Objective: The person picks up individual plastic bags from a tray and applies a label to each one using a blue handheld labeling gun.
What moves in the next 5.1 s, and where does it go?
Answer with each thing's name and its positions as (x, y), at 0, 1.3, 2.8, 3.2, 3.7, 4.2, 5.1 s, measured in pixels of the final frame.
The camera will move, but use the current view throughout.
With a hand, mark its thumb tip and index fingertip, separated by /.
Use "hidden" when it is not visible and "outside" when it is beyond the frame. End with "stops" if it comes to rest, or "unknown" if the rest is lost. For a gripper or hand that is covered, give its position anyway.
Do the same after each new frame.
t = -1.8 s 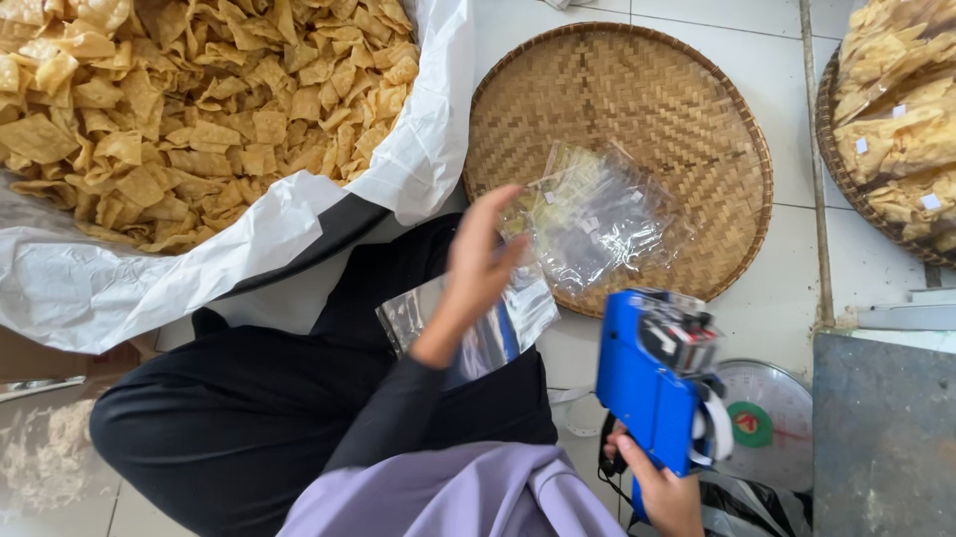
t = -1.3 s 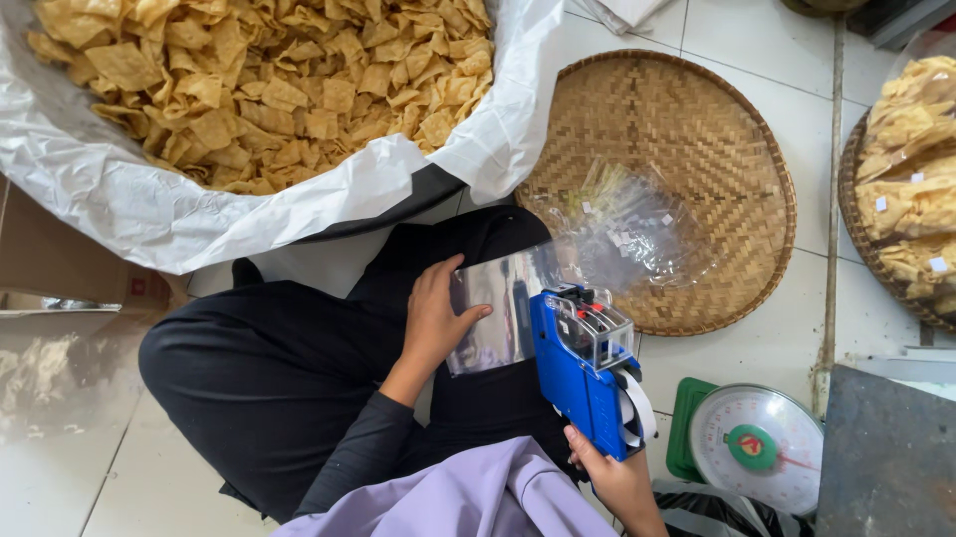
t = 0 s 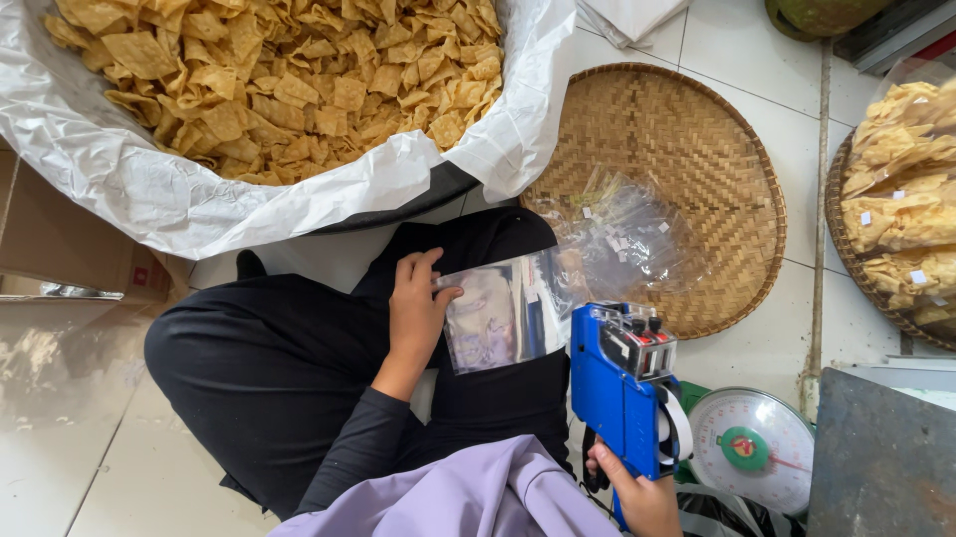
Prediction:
blue labeling gun: (627, 385) (741, 407) (565, 369) (583, 404) (627, 391) (740, 396) (656, 390)
clear plastic bag: (503, 310) (692, 222) hidden hidden hidden hidden hidden
clear plastic bag: hidden (517, 311) (517, 311) (517, 311) (513, 315) (571, 272) hidden
left hand: (461, 290)/(441, 253) (686, 180)/(708, 170) (498, 305)/(480, 259) (477, 306)/(454, 264) (465, 287)/(466, 273) (568, 248)/(604, 215) (541, 248)/(536, 213)
right hand: (602, 452)/(600, 441) (687, 446)/(686, 434) (554, 433)/(562, 438) (574, 468)/(581, 462) (602, 450)/(603, 443) (685, 437)/(682, 426) (628, 443)/(626, 440)

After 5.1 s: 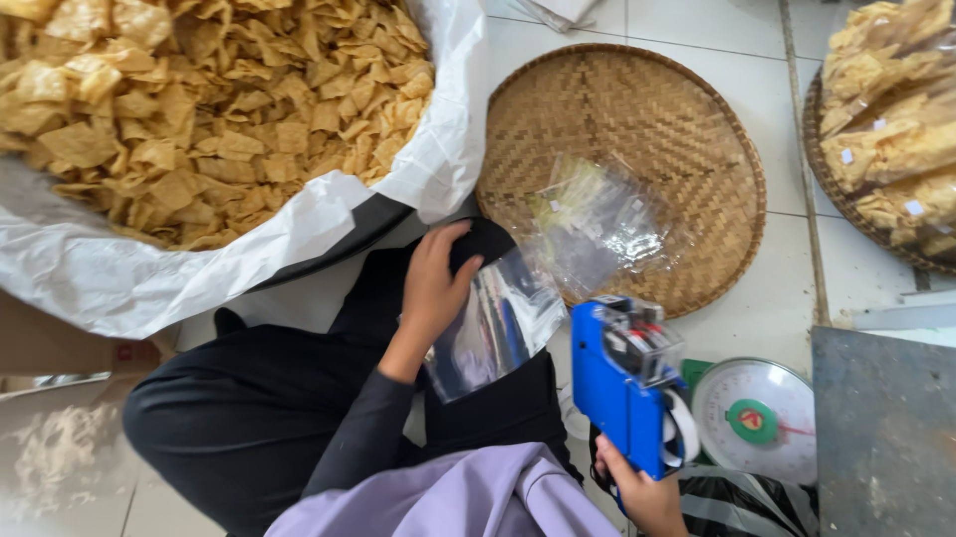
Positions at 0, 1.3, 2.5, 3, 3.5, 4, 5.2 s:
blue labeling gun: (627, 383) (591, 405) (627, 386) (743, 393) (607, 381) (545, 384) (594, 393)
clear plastic bag: (491, 325) (472, 335) (469, 336) (665, 184) hidden hidden hidden
left hand: (480, 264)/(468, 230) (431, 312)/(421, 299) (404, 324)/(410, 307) (587, 204)/(608, 175) (477, 263)/(464, 229) (464, 339)/(440, 292) (438, 340)/(409, 303)
right hand: (605, 442)/(604, 439) (579, 475)/(583, 468) (607, 449)/(607, 435) (688, 440)/(687, 428) (596, 448)/(598, 444) (541, 445)/(548, 440) (581, 462)/(582, 453)

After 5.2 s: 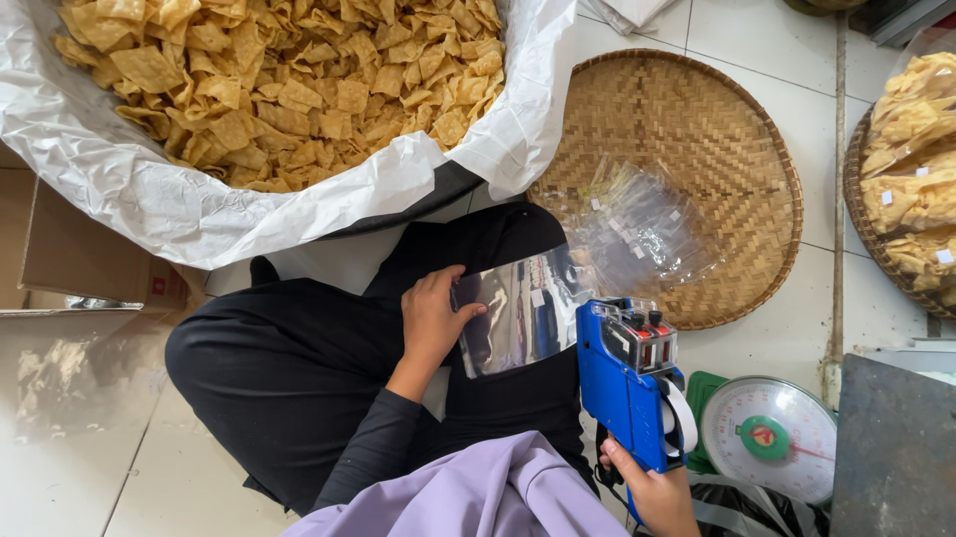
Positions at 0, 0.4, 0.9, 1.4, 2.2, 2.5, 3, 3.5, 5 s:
blue labeling gun: (630, 380) (635, 381) (639, 378) (690, 371) (664, 348) (662, 343) (784, 357) (673, 360) (660, 354)
clear plastic bag: (520, 310) (520, 310) (523, 317) (538, 316) (519, 306) (529, 306) (719, 163) hidden hidden
left hand: (484, 309)/(460, 269) (487, 308)/(459, 271) (478, 298)/(470, 277) (512, 269)/(515, 251) (488, 271)/(474, 245) (487, 253)/(481, 247) (675, 175)/(719, 149) (597, 212)/(595, 180) (538, 226)/(542, 207)
right hand: (612, 445)/(611, 437) (614, 445)/(613, 436) (615, 440)/(612, 431) (654, 424)/(651, 414) (635, 402)/(633, 394) (637, 396)/(635, 388) (716, 390)/(708, 381) (644, 411)/(645, 404) (630, 411)/(628, 402)

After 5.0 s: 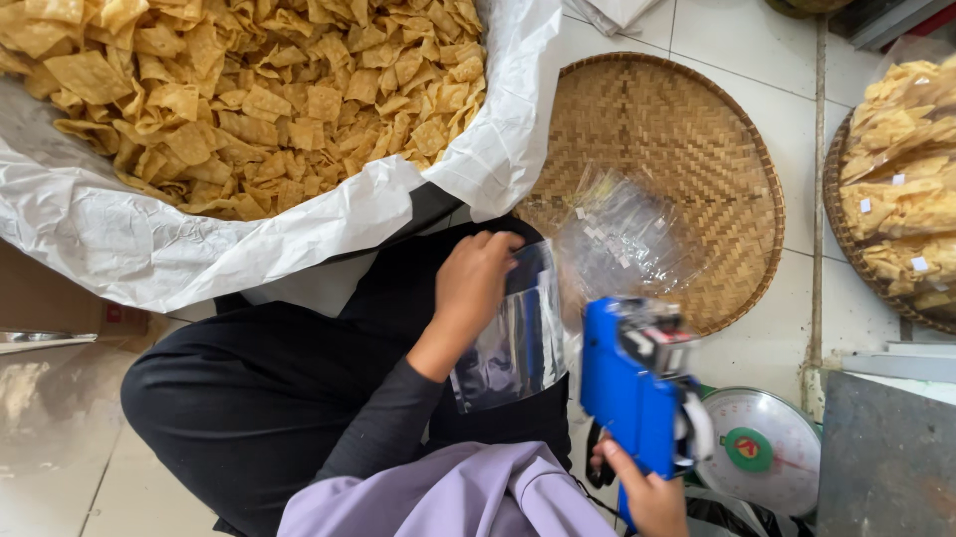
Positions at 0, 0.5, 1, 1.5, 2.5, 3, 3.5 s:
blue labeling gun: (639, 385) (717, 401) (610, 397) (585, 393) (629, 397) (684, 385) (713, 389)
clear plastic bag: (508, 325) (666, 234) hidden hidden hidden hidden hidden
clear plastic bag: hidden (612, 323) (612, 323) (490, 328) (511, 333) (562, 314) (648, 292)
left hand: (513, 262)/(517, 243) (663, 189)/(666, 170) (508, 335)/(496, 272) (476, 306)/(474, 286) (477, 295)/(473, 289) (514, 280)/(524, 264) (551, 226)/(560, 208)
right hand: (611, 446)/(609, 435) (667, 449)/(666, 434) (598, 460)/(596, 453) (572, 456)/(578, 451) (604, 461)/(600, 448) (642, 442)/(637, 429) (667, 436)/(661, 425)

